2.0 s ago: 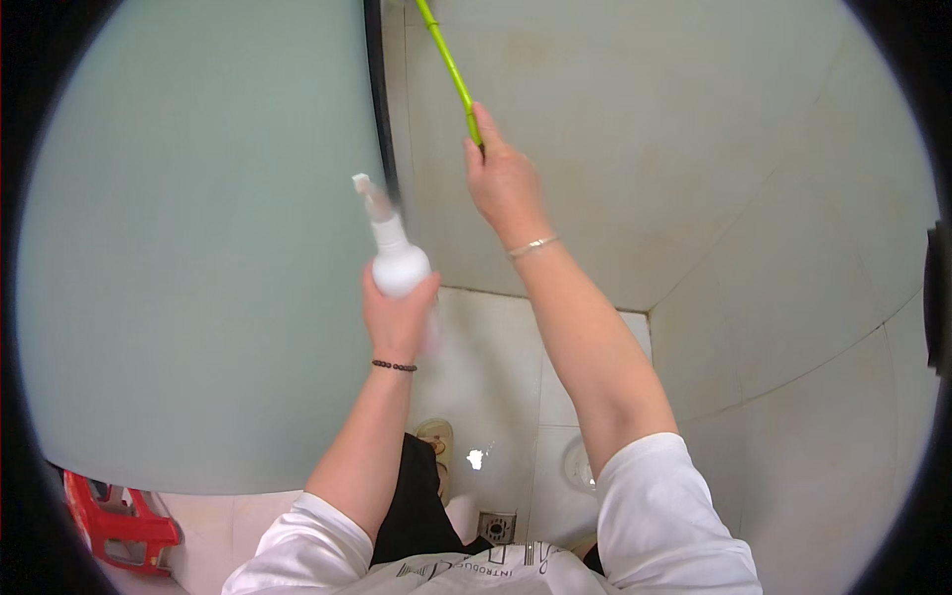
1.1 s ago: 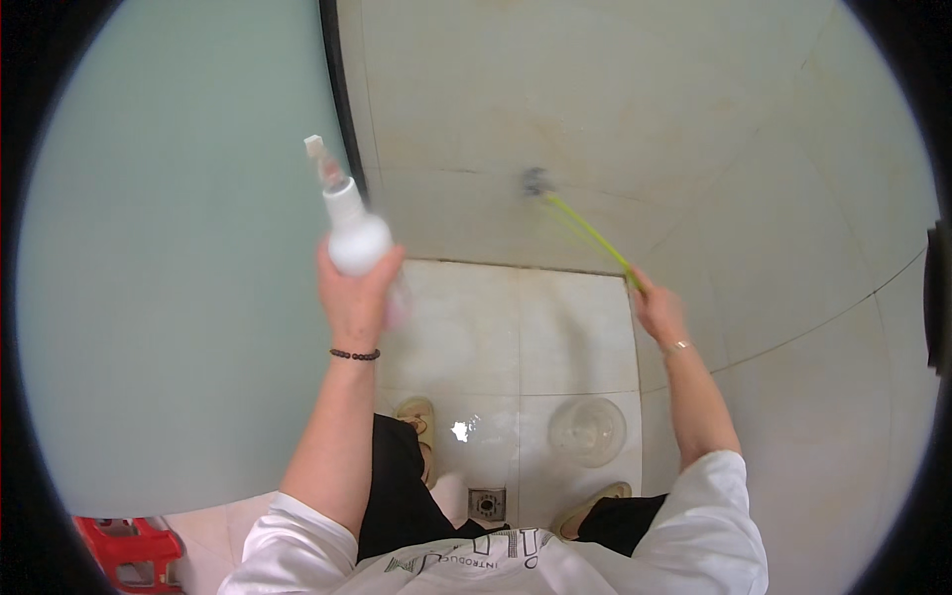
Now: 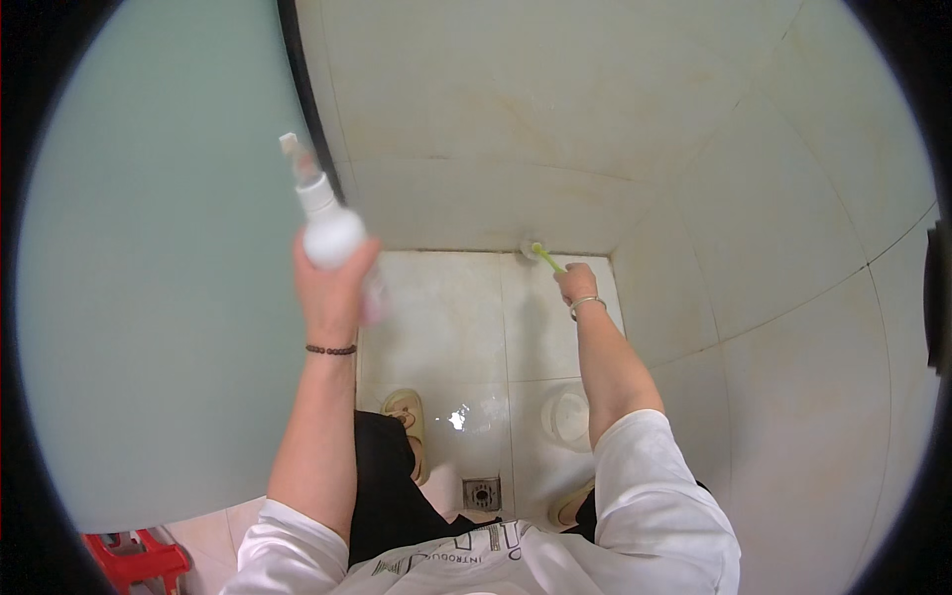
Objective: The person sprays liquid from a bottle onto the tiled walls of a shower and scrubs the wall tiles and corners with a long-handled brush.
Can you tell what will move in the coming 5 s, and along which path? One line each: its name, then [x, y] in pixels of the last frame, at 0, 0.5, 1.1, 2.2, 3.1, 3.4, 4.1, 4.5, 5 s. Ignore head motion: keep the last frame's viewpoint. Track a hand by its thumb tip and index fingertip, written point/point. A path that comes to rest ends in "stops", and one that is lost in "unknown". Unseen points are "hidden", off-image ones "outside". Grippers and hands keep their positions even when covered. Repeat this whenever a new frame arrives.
white and pink spray bottle: [335, 238] [373, 233] [416, 245] [485, 270] [456, 272] [483, 277] [487, 276] [498, 286] [514, 290]
green long-handled brush: [555, 265] [536, 270] [735, 207] [621, 469] [640, 306] [730, 278] [726, 382] [729, 399] [665, 520]
left hand: [372, 237]/[329, 218] [410, 238]/[364, 210] [450, 256]/[408, 221] [515, 290]/[480, 251] [485, 297]/[451, 251] [510, 305]/[475, 253] [504, 303]/[481, 260] [516, 319]/[497, 264] [530, 327]/[515, 270]
right hand: [555, 271]/[561, 272] [543, 286]/[548, 278] [706, 255]/[723, 239] [638, 495]/[641, 483] [643, 323]/[645, 317] [729, 333]/[736, 316] [728, 442]/[736, 421] [717, 467]/[735, 446] [661, 558]/[672, 548]

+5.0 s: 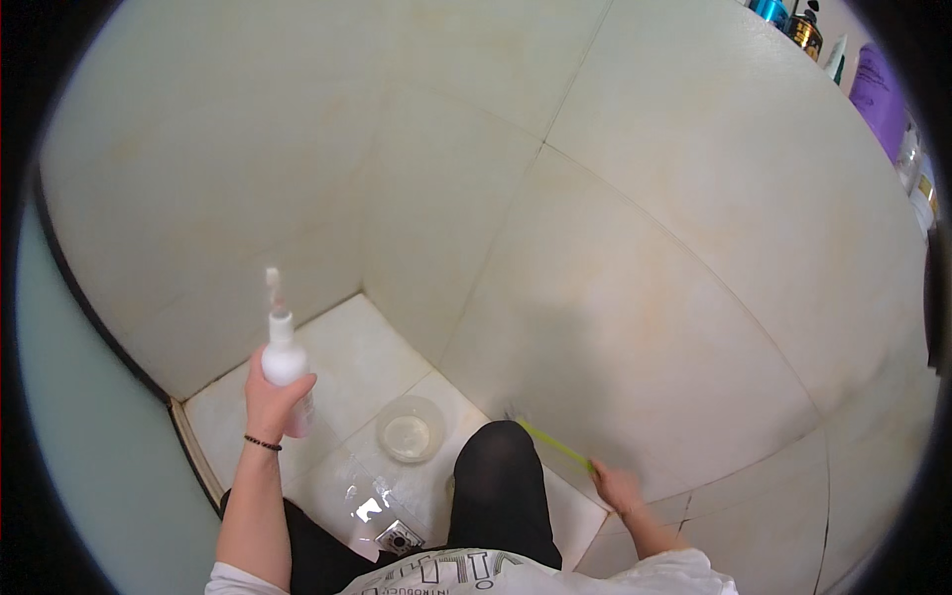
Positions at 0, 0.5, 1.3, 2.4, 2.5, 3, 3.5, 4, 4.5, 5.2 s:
white and pink spray bottle: [284, 358] [280, 363] [289, 361] [318, 363] [316, 367] [228, 282] [217, 351] [250, 385] [251, 390] [282, 412]
green long-handled brush: [562, 448] [513, 197] [496, 361] [482, 387] stops
left hand: [307, 376]/[279, 345] [304, 377]/[271, 351] [315, 377]/[282, 348] [347, 375]/[299, 343] [347, 377]/[297, 346] [401, 461]/[394, 437] [391, 453]/[400, 417] [408, 450]/[411, 425] [425, 460]/[423, 446] [440, 473]/[434, 471]
right hand: [592, 473]/[593, 459] [543, 260]/[550, 236] [540, 367]/[539, 348] [294, 333]/[297, 299] [297, 334]/[296, 306] [203, 245]/[212, 234] [184, 323]/[193, 318] [214, 365]/[222, 358] [214, 367]/[223, 359] [238, 389]/[250, 378]

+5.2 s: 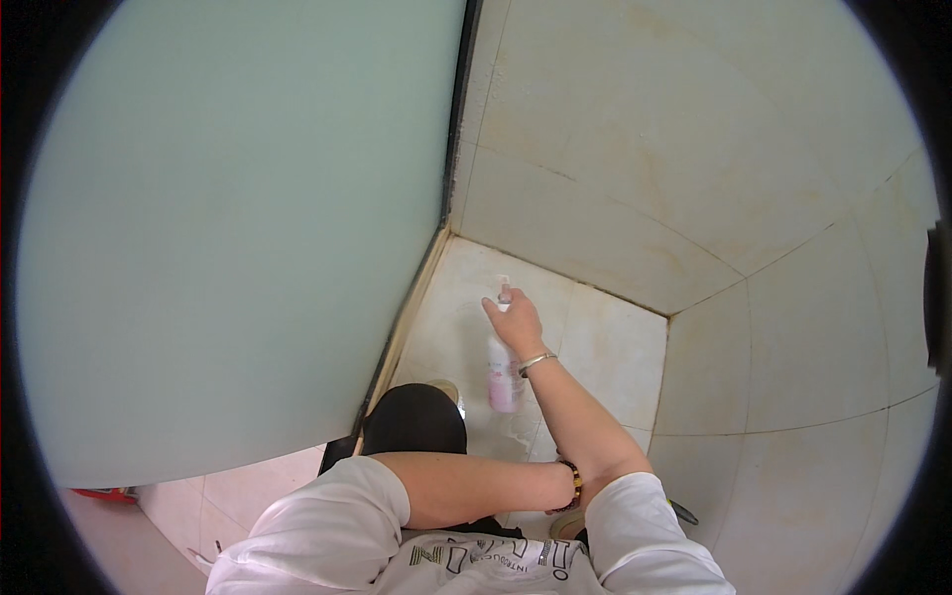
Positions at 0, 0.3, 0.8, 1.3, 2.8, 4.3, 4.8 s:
white and pink spray bottle: [503, 354] [499, 353] [532, 352] [544, 354] [515, 366] [664, 313] [645, 340]
left hand: [552, 498]/[550, 491] [574, 501]/[572, 491] [576, 484]/[572, 473] [560, 480]/[568, 471] outside [532, 503]/[542, 472] [540, 472]/[544, 442]
right hand: [481, 299]/[500, 296] [479, 299]/[499, 293] [544, 307]/[561, 301] [538, 292]/[554, 288] [514, 302]/[533, 296] [681, 233]/[690, 236] [664, 261]/[674, 267]

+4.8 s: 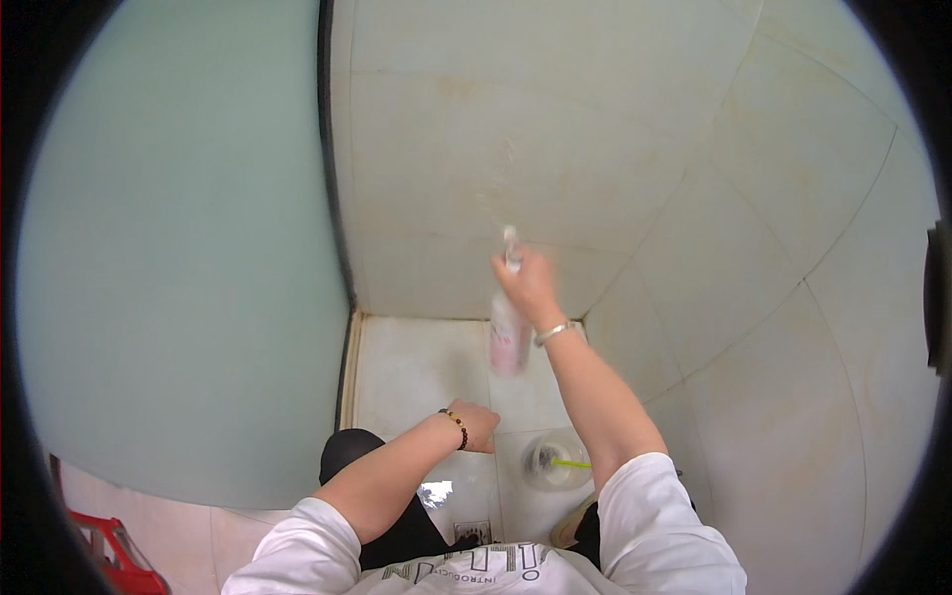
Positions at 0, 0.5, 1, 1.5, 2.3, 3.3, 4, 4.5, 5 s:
white and pink spray bottle: [510, 314] [526, 359] [548, 330] [577, 312] [607, 342] [559, 405] [499, 406] [548, 399] [526, 399]
right hand: [497, 257]/[510, 260] [516, 306]/[528, 306] [549, 276]/[561, 280] [584, 258]/[596, 261] [626, 282]/[636, 287] [574, 355]/[583, 362] [498, 357]/[510, 355] [563, 350]/[578, 355] [538, 349]/[551, 354]

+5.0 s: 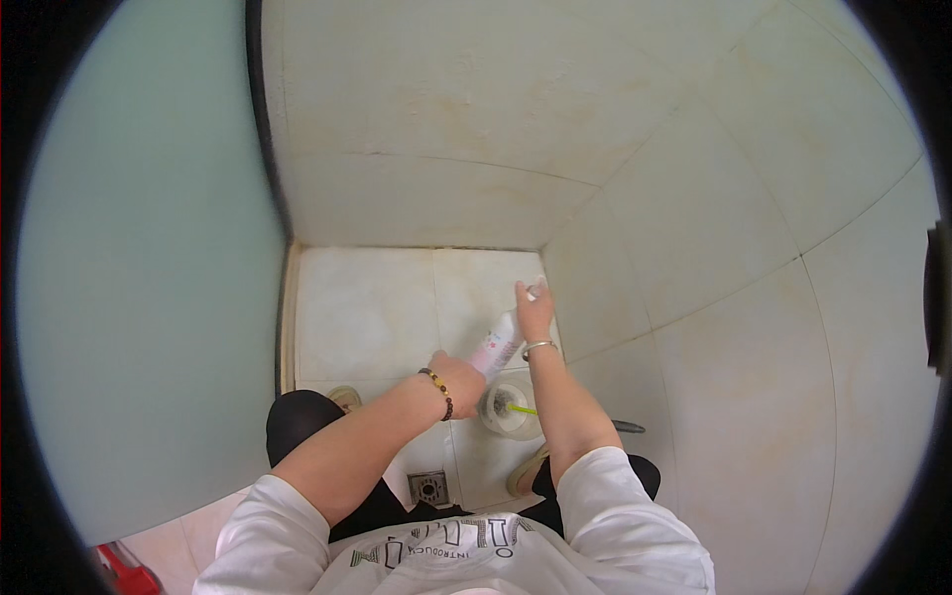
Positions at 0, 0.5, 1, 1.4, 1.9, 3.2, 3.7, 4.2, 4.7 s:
white and pink spray bottle: [501, 338] [446, 335] [489, 342] [416, 346] [449, 347] [511, 338] [553, 313] [594, 338] [595, 392]
left hand: [470, 412]/[461, 391] [466, 416]/[456, 397] [466, 418]/[460, 398] [460, 433]/[462, 413] [459, 430]/[469, 416] [463, 435]/[456, 416] [465, 434]/[456, 413] [461, 426]/[451, 401] [460, 409]/[451, 382]
right hand: [513, 280]/[526, 284] [439, 284]/[452, 284] [493, 283]/[510, 285] [393, 298]/[406, 291] [415, 292]/[431, 283] [535, 283]/[547, 292] [584, 265]/[596, 269] [632, 286]/[639, 292] [627, 333]/[635, 336]

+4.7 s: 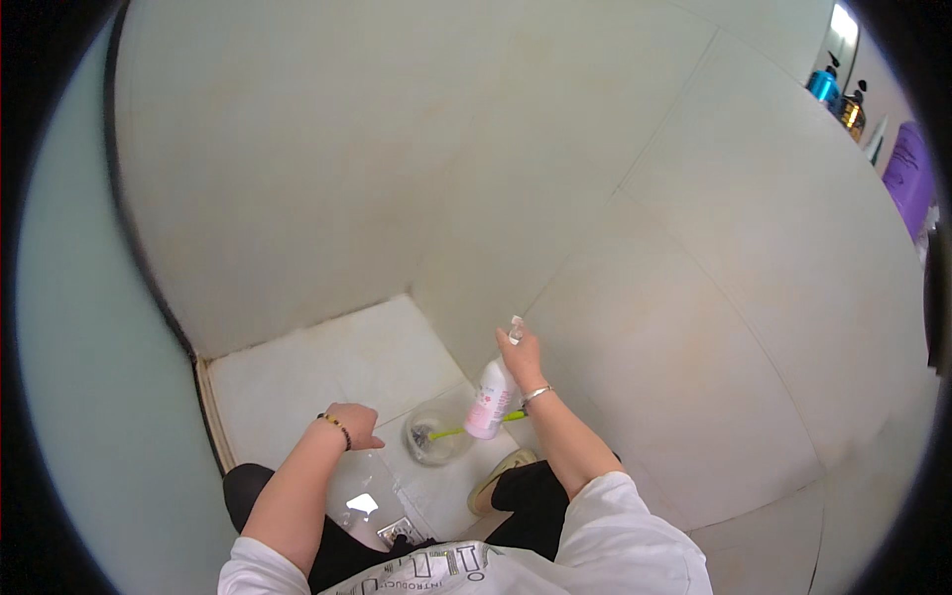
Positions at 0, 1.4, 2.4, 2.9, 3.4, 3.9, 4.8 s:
white and pink spray bottle: [495, 385] [544, 191] [487, 176] [360, 221] [234, 301] [274, 376] [282, 418]
left hand: [379, 445]/[363, 426] [406, 427]/[397, 398] [495, 236]/[463, 186] [399, 286]/[344, 242] [291, 345]/[230, 317] [325, 396]/[268, 383] [326, 428]/[292, 433]
right hand: [498, 323]/[510, 323] [550, 110]/[563, 122] [501, 102]/[516, 99] [338, 149]/[361, 128] [187, 254]/[204, 226] [222, 347]/[230, 327] [241, 400]/[249, 385]

